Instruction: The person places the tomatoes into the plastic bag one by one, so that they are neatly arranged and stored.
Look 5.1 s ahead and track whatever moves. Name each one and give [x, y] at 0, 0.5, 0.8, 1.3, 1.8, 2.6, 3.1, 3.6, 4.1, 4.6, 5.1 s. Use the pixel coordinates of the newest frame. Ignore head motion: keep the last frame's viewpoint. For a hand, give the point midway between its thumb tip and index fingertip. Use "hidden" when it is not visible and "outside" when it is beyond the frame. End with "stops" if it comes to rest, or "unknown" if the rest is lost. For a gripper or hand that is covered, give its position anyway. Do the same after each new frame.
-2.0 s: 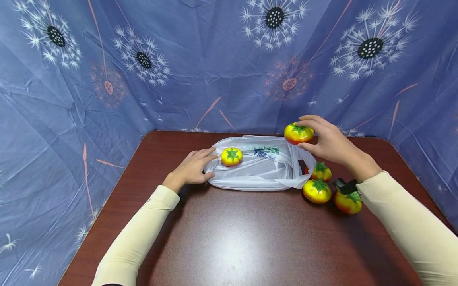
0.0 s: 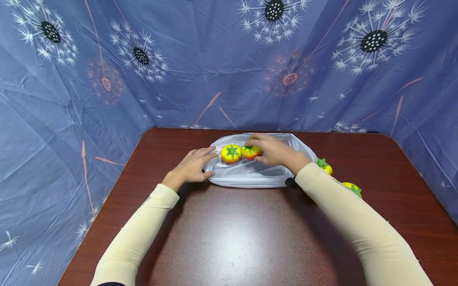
right hand: [254, 153] [254, 153] [254, 153] [255, 153] [254, 153] [254, 152] [255, 152] [254, 153] [254, 150] [283, 150] [317, 148]

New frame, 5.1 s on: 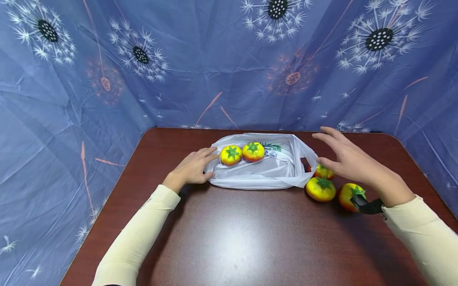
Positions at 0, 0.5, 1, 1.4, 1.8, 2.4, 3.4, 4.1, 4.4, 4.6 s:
right hand: [320, 149] [337, 166] [356, 187] [359, 194] [355, 195] stops

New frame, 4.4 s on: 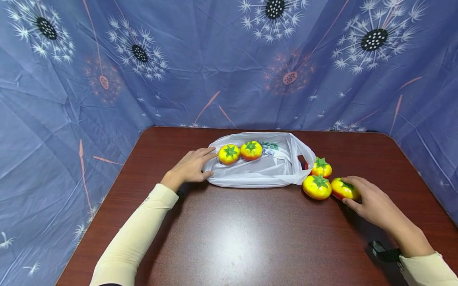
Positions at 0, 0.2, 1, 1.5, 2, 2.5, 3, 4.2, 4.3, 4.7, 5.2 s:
yellow-red tomato: [346, 190] [347, 190] [353, 170] [348, 154] [336, 147] [325, 145] [318, 146] [278, 149] stops
right hand: [348, 192] [350, 192] [356, 172] [351, 157] [339, 150] [327, 147] [319, 149] [279, 151] stops

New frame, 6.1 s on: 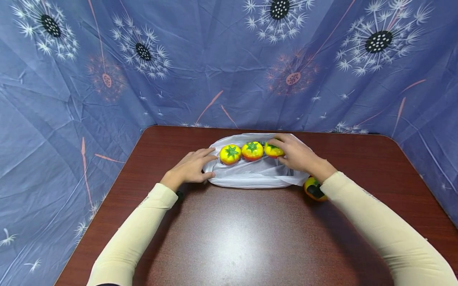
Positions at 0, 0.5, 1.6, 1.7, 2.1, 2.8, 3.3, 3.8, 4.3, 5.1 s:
right hand: [277, 151] [276, 151] [275, 154] [275, 153] [277, 156] [277, 153] [280, 157] [277, 158] [275, 153] [314, 153]

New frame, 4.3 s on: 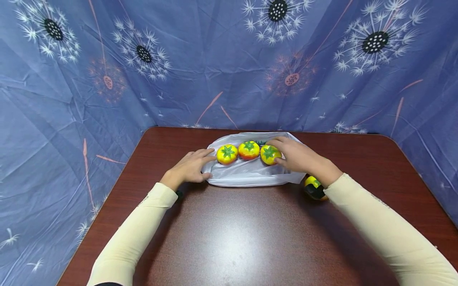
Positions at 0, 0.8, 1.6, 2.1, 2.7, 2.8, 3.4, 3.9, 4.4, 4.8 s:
yellow-red tomato: [321, 167] [321, 167] [321, 167] [321, 167] [319, 168] [320, 167] [320, 166] [320, 167] [326, 163] [336, 154]
right hand: [275, 152] [313, 152] [328, 161] [326, 165] [324, 167] [325, 167] [324, 167] [323, 167] [329, 163] [339, 155]

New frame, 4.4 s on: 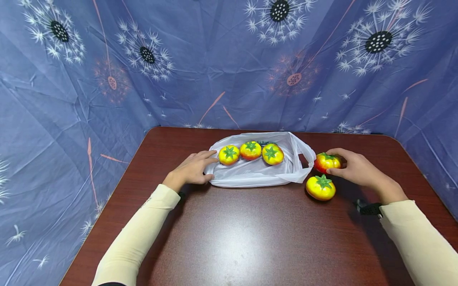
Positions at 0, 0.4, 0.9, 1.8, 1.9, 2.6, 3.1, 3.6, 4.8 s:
yellow-red tomato: [328, 163] [338, 154] [329, 150] [288, 154] [284, 155] [252, 168] [250, 165] [245, 165] [241, 169]
right hand: [331, 163] [341, 155] [332, 152] [292, 155] [288, 156] [254, 170] [253, 168] [248, 168] [245, 171]

